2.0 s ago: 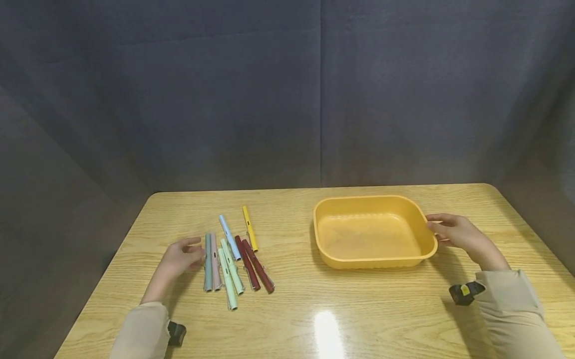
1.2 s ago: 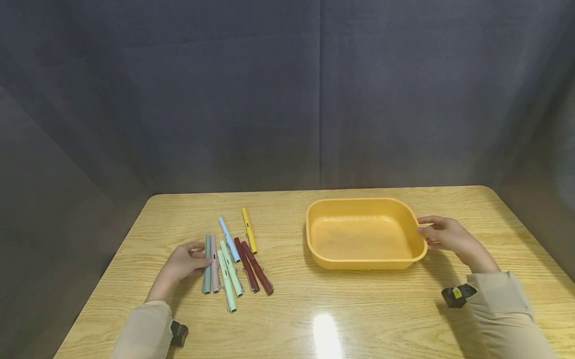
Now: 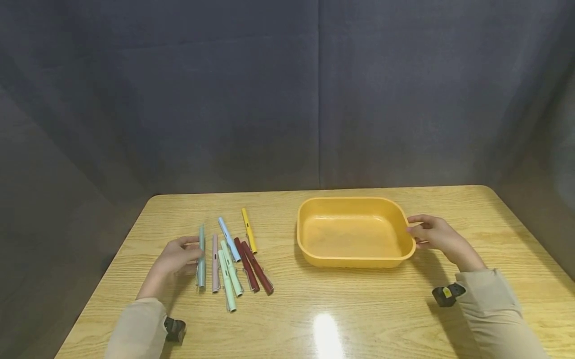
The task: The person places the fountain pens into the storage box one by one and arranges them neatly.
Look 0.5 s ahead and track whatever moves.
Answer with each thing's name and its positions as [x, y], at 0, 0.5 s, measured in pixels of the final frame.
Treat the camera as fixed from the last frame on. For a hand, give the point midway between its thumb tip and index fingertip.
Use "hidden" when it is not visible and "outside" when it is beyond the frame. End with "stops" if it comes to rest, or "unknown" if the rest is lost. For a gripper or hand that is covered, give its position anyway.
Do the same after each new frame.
gray-green fountain pen: [201, 257] [225, 234]
left hand: [207, 243] [230, 220]

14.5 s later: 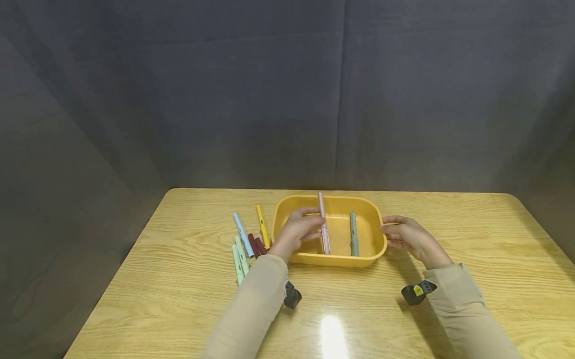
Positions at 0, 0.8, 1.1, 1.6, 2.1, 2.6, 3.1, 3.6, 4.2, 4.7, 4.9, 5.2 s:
dusty pink fountain pen: [323, 222] [345, 227] [347, 230] [348, 231] stops
left hand: [322, 213] [343, 220] [346, 223] [347, 225] [346, 228] [346, 229] [346, 229] [343, 224] [349, 208] [343, 200] [332, 198] [316, 198]

